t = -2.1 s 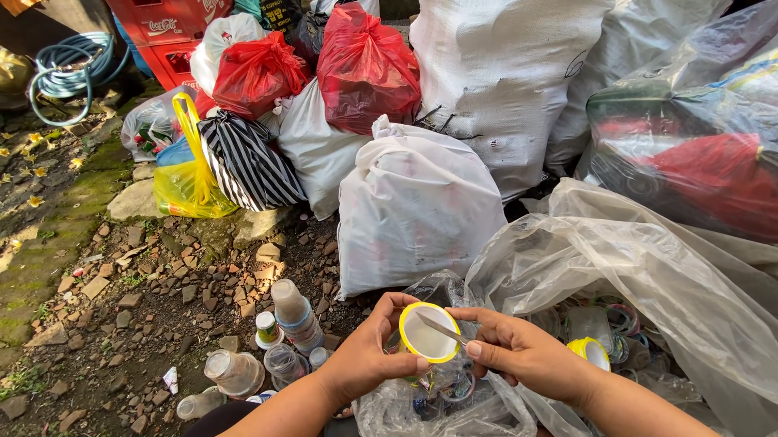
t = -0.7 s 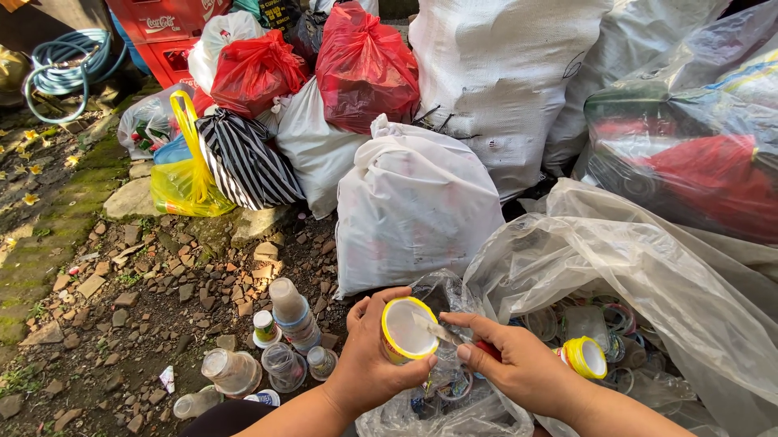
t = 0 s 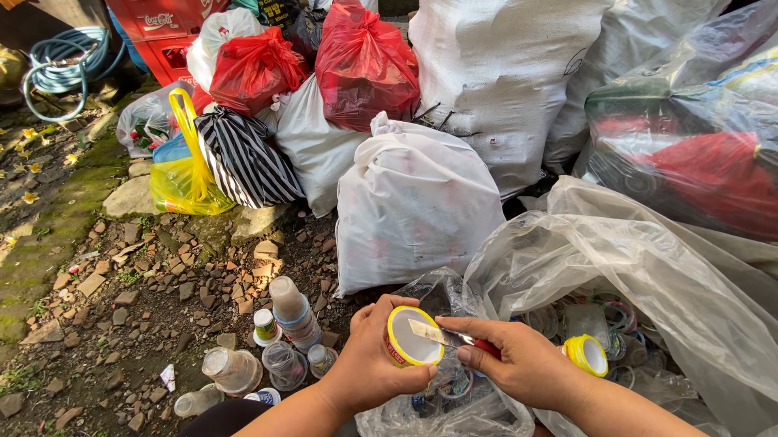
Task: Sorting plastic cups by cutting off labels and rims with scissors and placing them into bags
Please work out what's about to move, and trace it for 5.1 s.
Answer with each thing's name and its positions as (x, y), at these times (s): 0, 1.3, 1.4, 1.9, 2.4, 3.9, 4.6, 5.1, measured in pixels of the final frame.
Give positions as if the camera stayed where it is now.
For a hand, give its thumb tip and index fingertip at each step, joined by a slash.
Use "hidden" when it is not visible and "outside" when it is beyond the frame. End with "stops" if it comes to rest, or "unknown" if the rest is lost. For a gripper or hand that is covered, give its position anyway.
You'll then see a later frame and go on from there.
red-handled knife: (469, 341) (468, 347) (470, 340) (464, 348) (485, 345) (442, 294) (439, 318) (451, 335)
yellow-green plastic cup: (412, 339) (407, 367) (407, 366) (411, 356) (412, 347) (277, 270) (240, 302) (270, 315)
left hand: (426, 374)/(416, 312) (408, 375)/(425, 336) (405, 372)/(424, 337) (400, 369)/(428, 319) (399, 366)/(422, 311) (291, 283)/(288, 260) (246, 308)/(233, 286) (272, 317)/(278, 295)
right hand: (468, 358)/(444, 331) (466, 363)/(440, 338) (466, 355)/(441, 329) (467, 357)/(440, 328) (475, 339)/(447, 310) (410, 306)/(421, 313) (413, 330)/(415, 331) (451, 335)/(437, 343)

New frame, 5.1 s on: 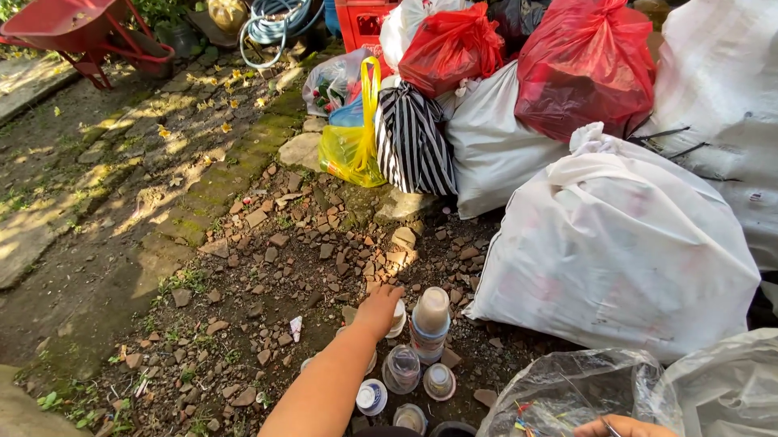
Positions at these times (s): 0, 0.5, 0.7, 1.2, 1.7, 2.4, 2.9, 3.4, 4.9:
red-handled knife: (611, 430) outside outside outside outside outside outside outside outside
left hand: (389, 313)/(400, 292) (385, 325)/(393, 310) (386, 296)/(389, 279) outside outside outside outside outside outside/(723, 411)

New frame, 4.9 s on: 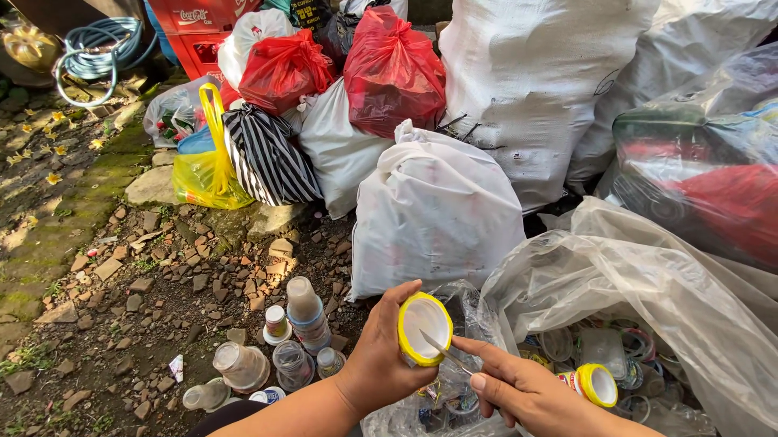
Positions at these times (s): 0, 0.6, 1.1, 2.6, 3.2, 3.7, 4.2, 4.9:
yellow-green plastic cup: (421, 331) (429, 328) (430, 327) (439, 322) (438, 322) (433, 321) (430, 324) (430, 329)
left hand: (432, 360)/(416, 287) (432, 360)/(421, 289) (433, 349)/(417, 285) (433, 332)/(429, 291) (433, 333)/(425, 292) (433, 335)/(418, 290) (436, 344)/(418, 295) (439, 352)/(421, 300)
right hand: (478, 378)/(455, 345) (473, 381)/(453, 340) (468, 391)/(445, 344) (462, 381)/(445, 340) (462, 377)/(446, 337) (464, 370)/(449, 331) (467, 369)/(451, 329) (472, 371)/(450, 331)

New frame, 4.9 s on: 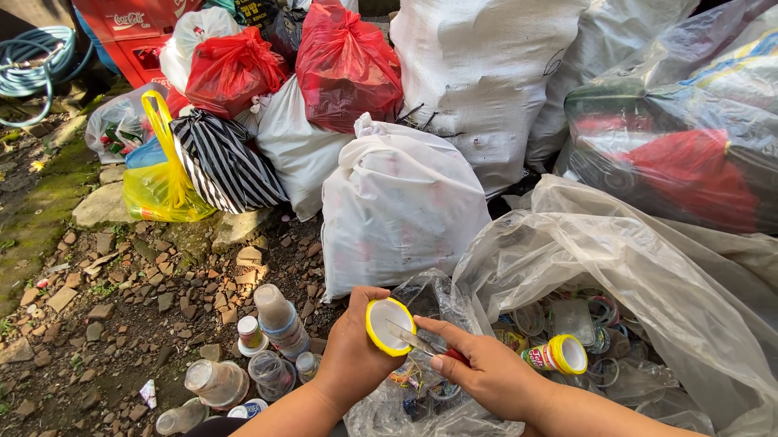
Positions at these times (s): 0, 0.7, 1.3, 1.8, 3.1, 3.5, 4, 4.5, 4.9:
red-handled knife: (442, 353) (446, 351) (447, 348) (443, 349) (456, 342) (458, 334) (449, 347) stops
yellow-green plastic cup: (388, 328) (390, 335) (389, 338) (391, 329) (393, 332) (398, 333) (399, 368) (404, 368) (411, 379)
left hand: (407, 348)/(385, 298) (402, 369)/(393, 307) (401, 370)/(390, 310) (406, 364)/(393, 290) (407, 369)/(397, 304) (400, 366)/(396, 306) (389, 324)/(412, 323) (396, 323)/(404, 334) (404, 332)/(414, 342)
right hand: (440, 363)/(418, 326) (445, 360)/(420, 331) (444, 358)/(417, 325) (442, 358)/(420, 324) (450, 353)/(426, 321) (454, 344)/(431, 318) (446, 359)/(418, 320) (451, 349)/(424, 320) (451, 350)/(424, 330)

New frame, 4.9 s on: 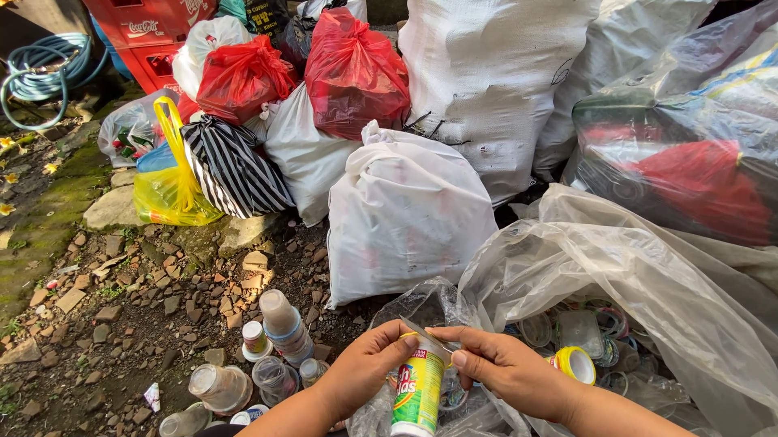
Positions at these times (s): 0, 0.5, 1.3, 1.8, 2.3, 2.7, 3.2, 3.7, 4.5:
red-handled knife: (452, 356) (449, 351) (435, 350) (445, 352) (434, 347) (457, 328) (454, 351) (449, 344) (438, 347)
yellow-green plastic cup: (418, 388) (417, 390) (410, 383) (407, 379) (407, 376) (414, 371) (407, 371) (416, 373) (405, 382)
left hand: (411, 341)/(421, 350) (417, 346)/(425, 348) (409, 343)/(417, 341) (408, 338)/(406, 348) (406, 340)/(411, 342) (417, 355)/(419, 354) (395, 329)/(404, 337) (390, 326)/(400, 338) (402, 336)/(413, 336)
right hand: (458, 360)/(431, 338) (451, 366)/(428, 341) (434, 361)/(416, 335) (448, 361)/(421, 328) (440, 360)/(419, 333) (452, 334)/(436, 309) (450, 351)/(428, 314) (449, 349)/(425, 317) (440, 358)/(417, 335)

